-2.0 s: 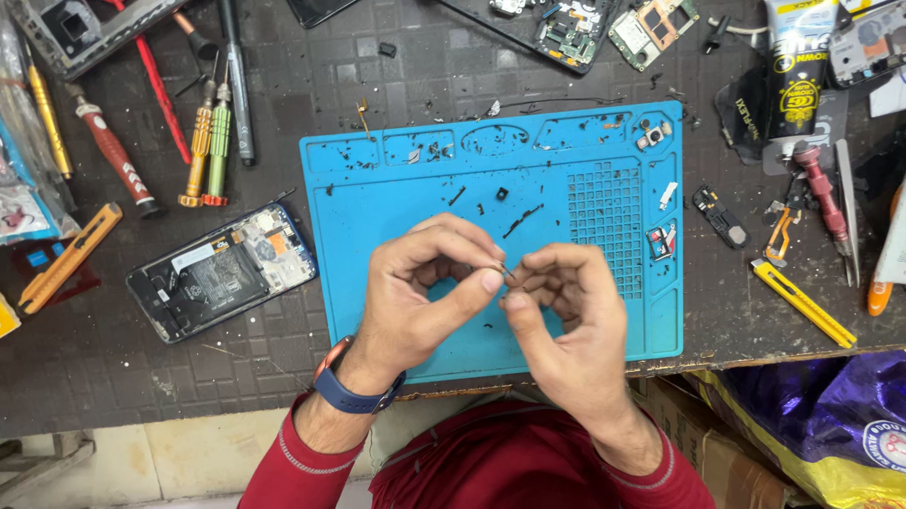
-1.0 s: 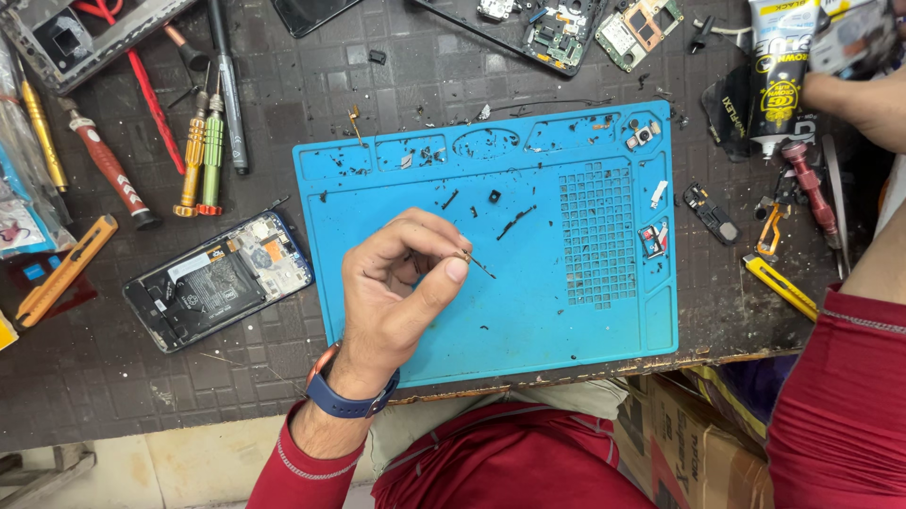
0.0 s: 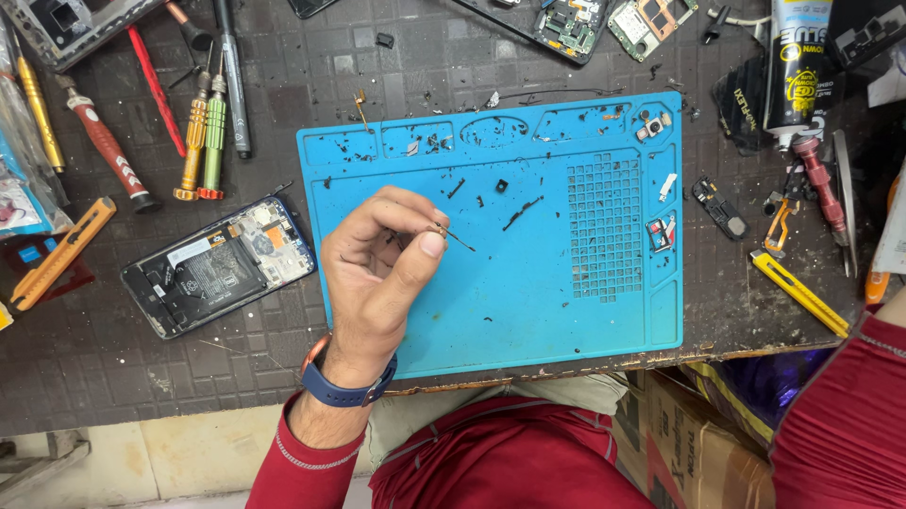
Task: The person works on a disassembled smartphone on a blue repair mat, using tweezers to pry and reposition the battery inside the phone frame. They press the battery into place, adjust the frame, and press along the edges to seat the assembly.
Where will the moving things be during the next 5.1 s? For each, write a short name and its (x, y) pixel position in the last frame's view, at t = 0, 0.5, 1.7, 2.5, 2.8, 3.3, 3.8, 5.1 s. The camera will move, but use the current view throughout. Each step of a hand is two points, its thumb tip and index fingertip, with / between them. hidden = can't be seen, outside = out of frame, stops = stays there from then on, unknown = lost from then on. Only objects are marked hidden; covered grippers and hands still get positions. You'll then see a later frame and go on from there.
thin flex cable with gold connector: (457, 239) (430, 236) (353, 226) (424, 231) (463, 239) (482, 240) (501, 246) (524, 247)
small black square part: (501, 185) (501, 185) (501, 185) (514, 172) (523, 160) stops
black adhesive strip scrap: (522, 212) (522, 212) (522, 212) (520, 186) (538, 166) stops
left hand: (435, 241)/(430, 237) (403, 237)/(399, 236) (329, 234)/(330, 241) (408, 239)/(404, 241) (443, 242)/(437, 239) (464, 243)/(455, 240) (491, 254)/(483, 242) (500, 256)/(490, 243)

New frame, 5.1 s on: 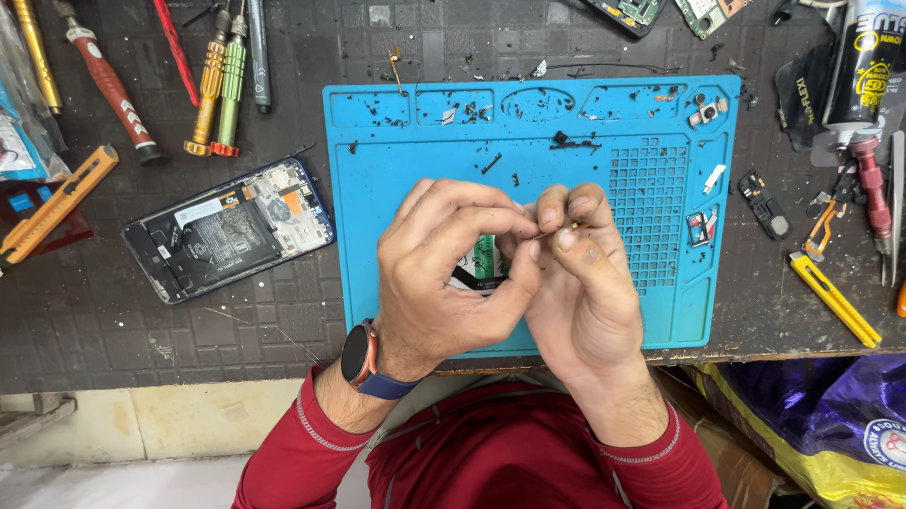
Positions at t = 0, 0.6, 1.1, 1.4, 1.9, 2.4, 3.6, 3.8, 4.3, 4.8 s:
phone frame with green and white battery: (488, 259) (488, 259) (514, 253) stops
thin flex cable with gold connector: (553, 232) (551, 236) (536, 213) stops
left hand: (526, 240)/(520, 225) (525, 240)/(521, 232) (489, 239)/(497, 211) (492, 236)/(501, 218) (496, 237)/(506, 217) (502, 243)/(519, 224) (499, 241)/(510, 225) (501, 241)/(510, 223) (500, 238)/(504, 216) (519, 258)/(503, 211)
right hand: (561, 237)/(575, 212) (580, 237)/(591, 225) (566, 222)/(576, 207) (553, 227)/(560, 211) (548, 229)/(551, 210) (557, 231)/(554, 208) (559, 229)/(561, 212) (561, 228)/(565, 212) (560, 232)/(563, 216) (559, 236)/(563, 217)

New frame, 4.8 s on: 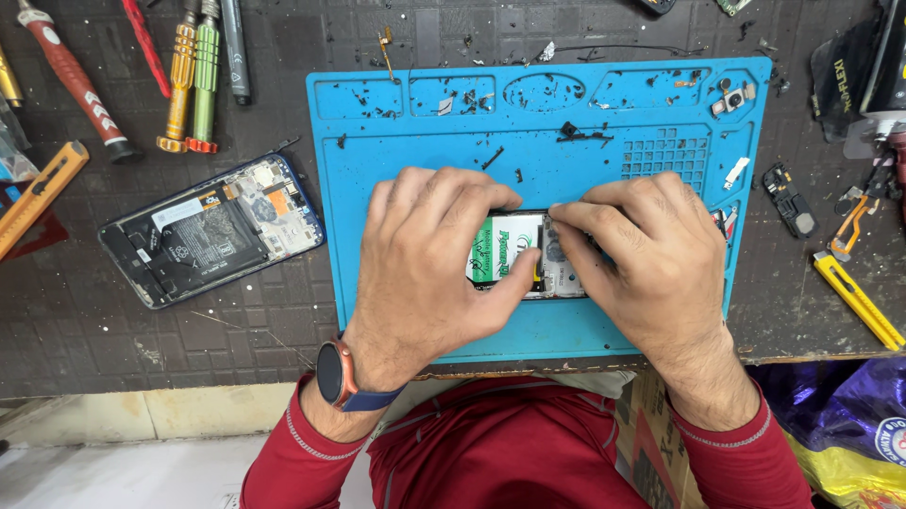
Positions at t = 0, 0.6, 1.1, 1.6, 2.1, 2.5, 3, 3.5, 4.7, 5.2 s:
phone frame with green and white battery: (515, 254) (515, 257) (516, 260) (517, 265) (520, 283) (527, 297) (518, 275) (513, 270) (522, 304) (526, 294)
left hand: (522, 253)/(506, 205) (535, 313)/(506, 207) (535, 312)/(505, 212) (535, 313)/(506, 221) (538, 309)/(512, 254) (538, 308)/(514, 277) (535, 316)/(511, 236) (537, 321)/(512, 218) (543, 333)/(519, 327) (542, 321)/(519, 304)
right hand: (565, 229)/(569, 209) (568, 230)/(570, 212) (570, 234)/(576, 213) (579, 247)/(603, 229) (571, 293)/(616, 261) (574, 312)/(622, 289) (579, 271)/(616, 243) (586, 249)/(615, 225) (602, 321)/(655, 323) (567, 310)/(601, 316)

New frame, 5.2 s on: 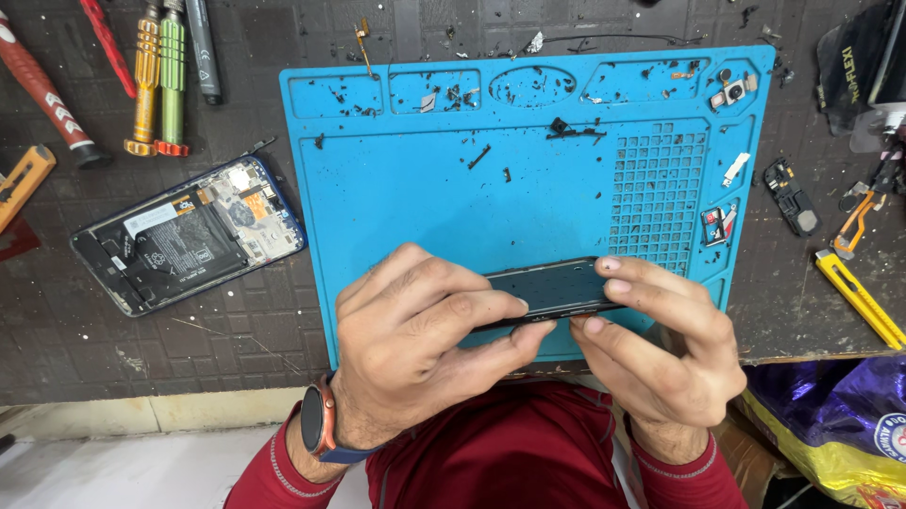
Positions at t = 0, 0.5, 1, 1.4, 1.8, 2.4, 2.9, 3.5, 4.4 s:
phone frame with green and white battery: (518, 294) (516, 299) (515, 299) (516, 299) (516, 299) (516, 300) (524, 290) (508, 238) (500, 233)
left hand: (534, 322)/(510, 307) (538, 324)/(515, 315) (536, 324)/(513, 315) (536, 326)/(515, 315) (536, 325)/(516, 316) (536, 322)/(514, 315) (537, 306)/(510, 292) (525, 241)/(493, 193) (502, 281)/(481, 184)
right hand: (562, 309)/(595, 317) (566, 311)/(596, 321) (568, 316)/(597, 326) (568, 315)/(598, 325) (568, 313)/(598, 323) (565, 312)/(601, 318) (573, 296)/(625, 300) (589, 247)/(635, 200) (876, 311)/outside

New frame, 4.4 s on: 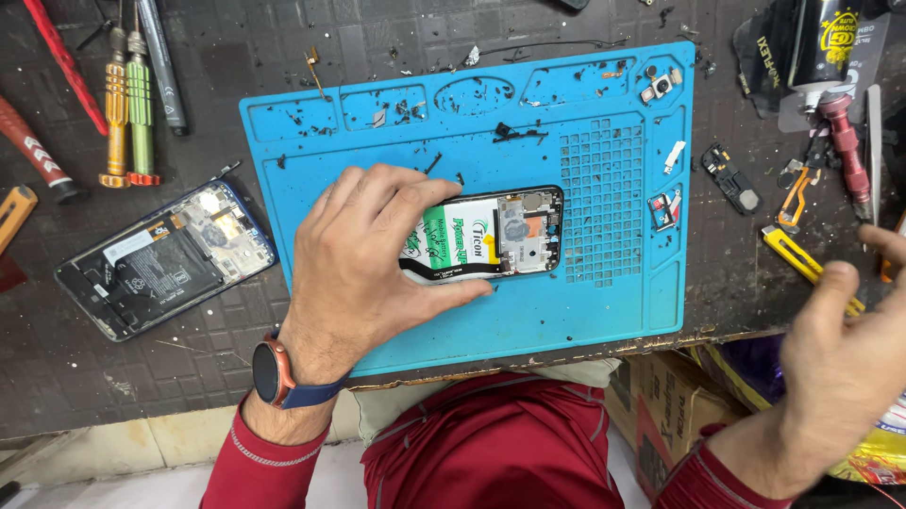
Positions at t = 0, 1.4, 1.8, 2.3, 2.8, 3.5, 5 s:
phone frame with green and white battery: (470, 236) (482, 239) (486, 243) (489, 244) stops
silver tweezers: (873, 153) (884, 228) (642, 251) (629, 255) (632, 251) (629, 247) (654, 259)
left hand: (478, 283)/(446, 191) (483, 284)/(458, 200) (487, 286)/(465, 202) (494, 290)/(470, 202) stops
right hand: (844, 284)/(873, 254) outside/(904, 269) (586, 242)/(607, 233) (571, 238)/(597, 236) (566, 242)/(601, 234) (561, 232)/(604, 225) (593, 237)/(634, 244)

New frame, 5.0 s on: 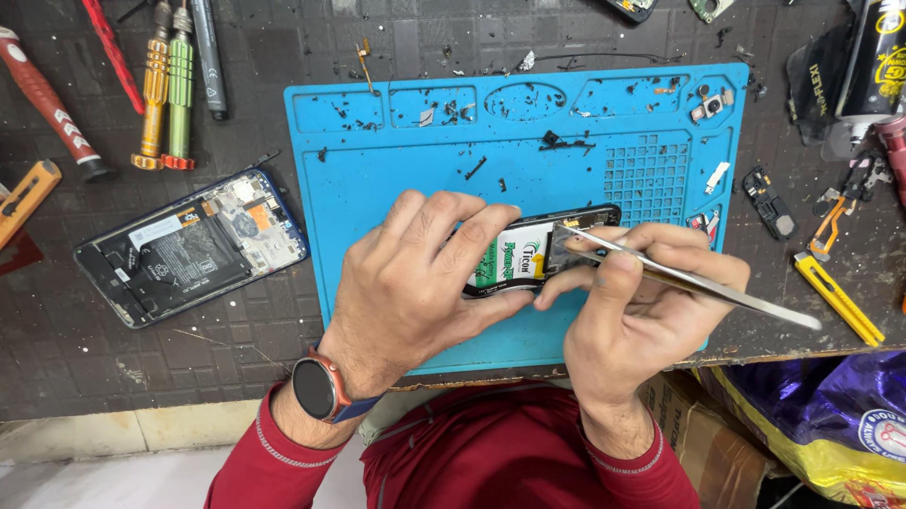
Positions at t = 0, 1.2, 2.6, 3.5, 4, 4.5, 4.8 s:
silver tweezers: (688, 279) (698, 277) (676, 287) (683, 286) (687, 305) (657, 322) (713, 361)
left hand: (517, 293)/(504, 208) (517, 288)/(501, 205) (520, 280)/(501, 205) (517, 286)/(506, 209) (516, 280)/(515, 218) (516, 270)/(494, 218) (513, 258)/(500, 240)
right hand: (621, 251)/(661, 260) (624, 238)/(668, 242) (605, 249)/(647, 255) (600, 248)/(646, 254) (621, 265)/(665, 269) (591, 281)/(650, 282) (671, 349)/(717, 331)

